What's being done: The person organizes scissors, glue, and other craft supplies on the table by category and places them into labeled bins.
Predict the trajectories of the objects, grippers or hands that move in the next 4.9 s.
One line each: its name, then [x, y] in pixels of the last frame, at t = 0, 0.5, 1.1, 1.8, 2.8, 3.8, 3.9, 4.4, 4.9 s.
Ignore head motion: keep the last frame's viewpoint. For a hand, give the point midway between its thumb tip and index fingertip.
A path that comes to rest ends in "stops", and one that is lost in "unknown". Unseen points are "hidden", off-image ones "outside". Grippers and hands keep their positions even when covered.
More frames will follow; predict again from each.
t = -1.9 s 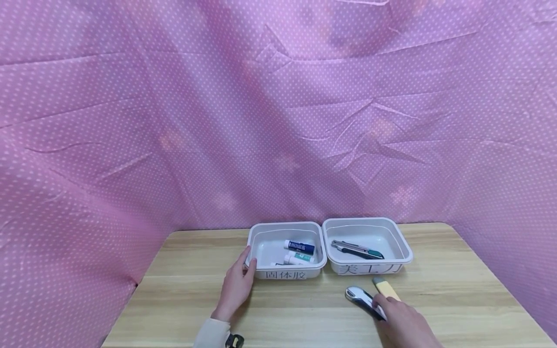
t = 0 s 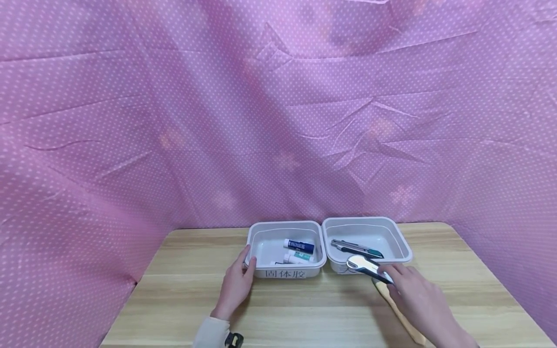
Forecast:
silver and black utility knife: [371, 270] [368, 249] [364, 240] [364, 241] [363, 248] stops
right hand: [379, 278] [377, 255] [372, 245] [368, 245] [367, 248] [369, 240] [369, 240] [371, 238] [382, 247]

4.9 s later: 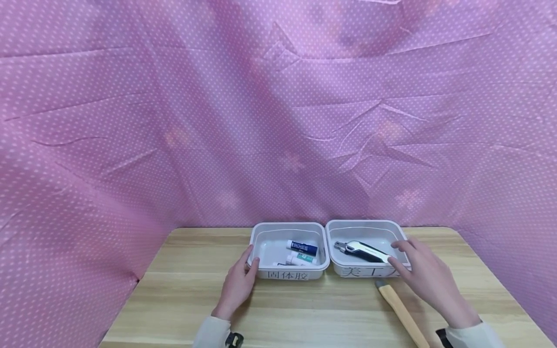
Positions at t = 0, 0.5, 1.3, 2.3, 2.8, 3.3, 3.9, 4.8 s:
right hand: [386, 252] [397, 276] [396, 300] [394, 320] [394, 319] [398, 320] [400, 321] [397, 311]

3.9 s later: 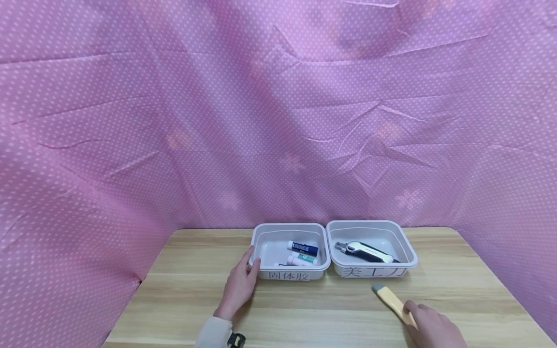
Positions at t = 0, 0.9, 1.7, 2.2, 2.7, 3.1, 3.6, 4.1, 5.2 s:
yellow utility knife: [401, 310] [396, 303] [395, 295] [394, 280] [393, 267] [384, 255] [375, 248] [373, 251] [363, 252]
right hand: [401, 320] [398, 310] [398, 304] [400, 290] [402, 276] [394, 263] [382, 257] [381, 256] [369, 255]

